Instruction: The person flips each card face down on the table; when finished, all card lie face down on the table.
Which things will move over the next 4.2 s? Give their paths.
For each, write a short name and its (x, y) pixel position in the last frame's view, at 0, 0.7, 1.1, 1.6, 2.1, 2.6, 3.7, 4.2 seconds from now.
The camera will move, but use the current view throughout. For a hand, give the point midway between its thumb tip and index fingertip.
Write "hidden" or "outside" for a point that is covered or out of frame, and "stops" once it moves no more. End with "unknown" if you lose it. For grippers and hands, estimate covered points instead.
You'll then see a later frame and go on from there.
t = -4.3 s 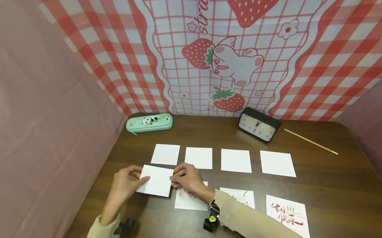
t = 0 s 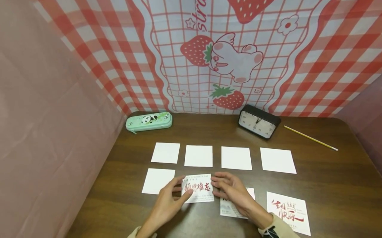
left hand: (190, 184) (188, 183) (189, 183) (196, 186) (200, 181) (194, 177) (182, 182) (184, 182)
right hand: (215, 178) (214, 179) (215, 179) (210, 177) (202, 182) (202, 179) (211, 179) (211, 178)

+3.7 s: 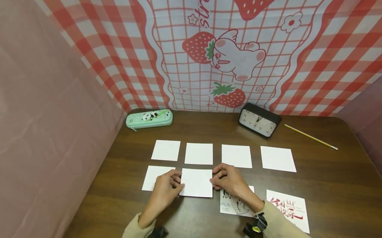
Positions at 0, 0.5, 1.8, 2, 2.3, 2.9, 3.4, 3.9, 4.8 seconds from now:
left hand: (183, 180) (184, 180) (220, 189) (224, 191) (225, 194) (226, 193) (227, 192) (227, 192) (234, 196)
right hand: (211, 177) (211, 176) (247, 178) (253, 181) (260, 186) (259, 188) (258, 188) (260, 187) (257, 183)

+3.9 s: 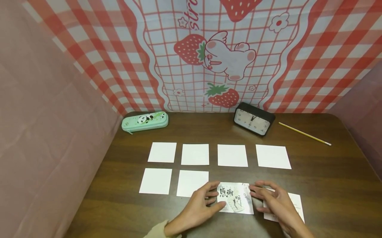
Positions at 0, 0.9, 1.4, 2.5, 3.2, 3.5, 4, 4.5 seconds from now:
white card with black calligraphy (感谢师恩): (235, 198) (233, 198) (232, 195) (234, 185) stops
left hand: (223, 191) (229, 195) (232, 194) (219, 181) (219, 184) (220, 185) (221, 185) (224, 187)
right hand: (255, 185) (253, 181) (237, 186) (247, 178) (248, 179) (248, 179) (248, 179) (255, 179)

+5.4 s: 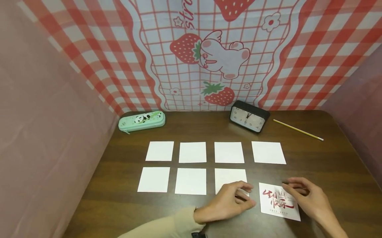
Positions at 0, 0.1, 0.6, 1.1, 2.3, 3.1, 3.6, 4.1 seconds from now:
white birthday card with red lettering and cake: (279, 201) (279, 201) (279, 201) (279, 201) (278, 199) (270, 192) (272, 186) (274, 183)
left hand: (254, 195) (257, 197) (267, 198) (270, 199) (274, 200) (266, 186) (257, 178) (257, 175)
right hand: (283, 182) (286, 184) (290, 187) (291, 188) (297, 184) (273, 187) (282, 182) (284, 177)

